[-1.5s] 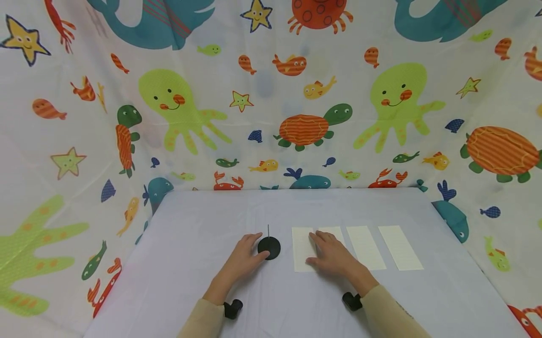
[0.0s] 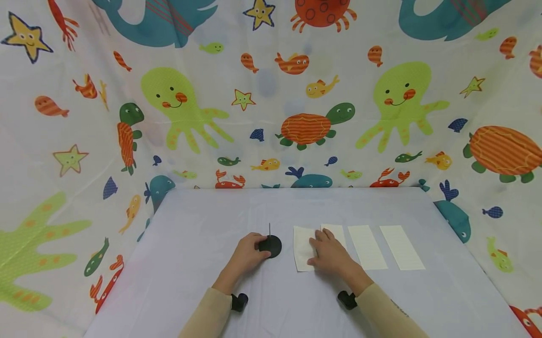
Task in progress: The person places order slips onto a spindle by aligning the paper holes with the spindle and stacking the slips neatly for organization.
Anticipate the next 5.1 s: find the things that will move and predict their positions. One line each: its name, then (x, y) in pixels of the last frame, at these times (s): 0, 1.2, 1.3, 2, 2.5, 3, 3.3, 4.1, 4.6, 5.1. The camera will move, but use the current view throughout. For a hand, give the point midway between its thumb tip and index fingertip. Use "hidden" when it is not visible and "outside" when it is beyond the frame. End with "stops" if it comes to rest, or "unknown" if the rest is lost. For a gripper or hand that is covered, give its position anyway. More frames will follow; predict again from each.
white lined paper slip: (305, 249) (305, 253) (305, 253) (303, 246) (300, 243) (298, 239) (294, 237) (284, 236) (282, 239) (279, 239)
left hand: (263, 247) (263, 247) (263, 247) (262, 248) (261, 248) (260, 248) (258, 242) (257, 217) (263, 218) (262, 219)
right hand: (305, 253) (304, 250) (304, 250) (304, 245) (301, 242) (299, 237) (295, 234) (285, 234) (282, 236) (280, 237)

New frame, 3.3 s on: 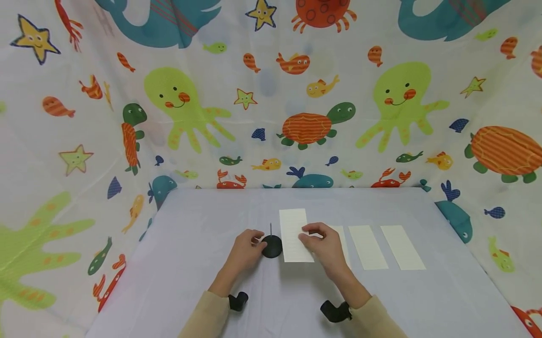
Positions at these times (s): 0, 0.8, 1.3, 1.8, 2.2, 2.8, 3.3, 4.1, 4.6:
white lined paper slip: (296, 236) (285, 235) (283, 238) (281, 238) (281, 240) (281, 241) (279, 242) (279, 257) (279, 261)
left hand: (259, 241) (258, 216) (264, 217) (263, 218) (264, 219) (263, 219) (263, 224) (263, 238) (264, 240)
right hand: (296, 233) (286, 233) (283, 235) (282, 236) (281, 237) (281, 238) (281, 241) (281, 258) (282, 263)

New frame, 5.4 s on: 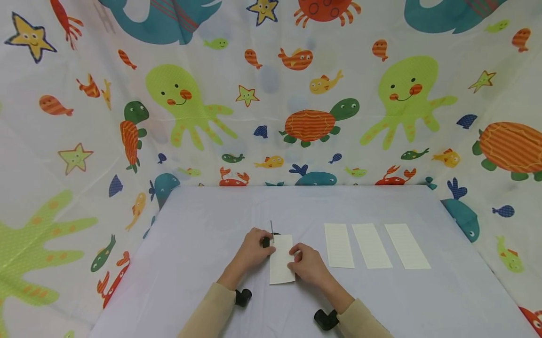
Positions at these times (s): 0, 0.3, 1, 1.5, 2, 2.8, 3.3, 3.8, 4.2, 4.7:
white lined paper slip: (339, 245) (339, 245) (339, 245) (339, 245) (339, 245) (340, 249) (340, 251) (339, 255) (333, 256) (330, 258)
right hand: (285, 262) (287, 263) (297, 265) (317, 259) (335, 251) (340, 248) (340, 250) (339, 252) (335, 249) (328, 249)

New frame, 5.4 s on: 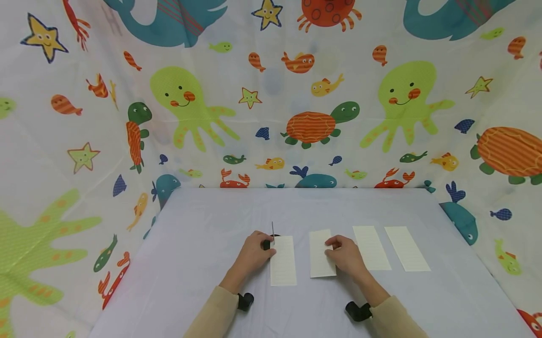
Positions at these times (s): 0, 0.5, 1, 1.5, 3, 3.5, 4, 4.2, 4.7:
white lined paper slip: (323, 253) (315, 252) (306, 249) (300, 243) (285, 237) (283, 238) (284, 239) (284, 239) (284, 244)
left hand: (269, 247) (269, 247) (269, 246) (263, 236) (266, 215) (265, 216) (266, 217) (267, 217) (267, 224)
right hand: (324, 251) (315, 248) (307, 245) (301, 240) (284, 233) (283, 233) (284, 235) (285, 237) (284, 242)

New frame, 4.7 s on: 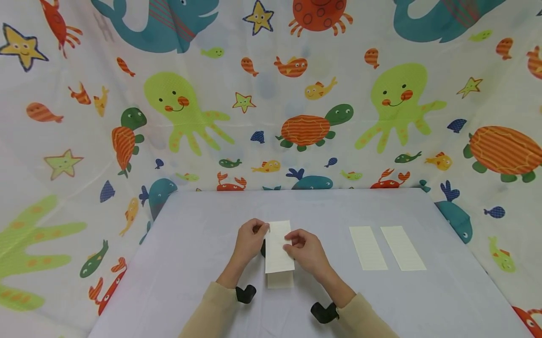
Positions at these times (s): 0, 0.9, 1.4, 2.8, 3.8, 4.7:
white lined paper slip: (279, 246) (279, 257) (278, 261) stops
left hand: (263, 227) (263, 236) (263, 240) (267, 247) stops
right hand: (280, 244) (282, 258) (282, 262) (283, 265) (299, 276) (332, 262)

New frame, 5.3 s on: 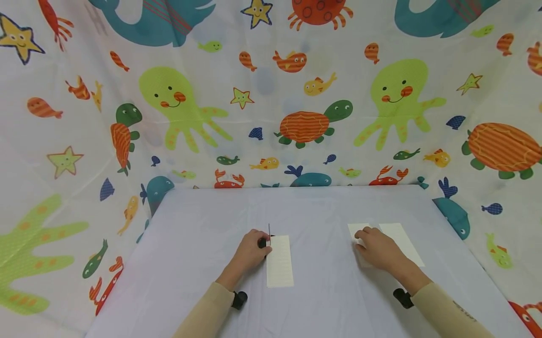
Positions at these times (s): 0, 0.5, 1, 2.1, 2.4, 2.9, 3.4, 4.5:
white lined paper slip: (359, 232) (359, 232) (364, 246) (364, 251) (359, 250) (353, 249) (342, 249) (316, 245)
right hand: (353, 246) (367, 242) (365, 244) (365, 244) (358, 242) (355, 240) (343, 239) (316, 235)

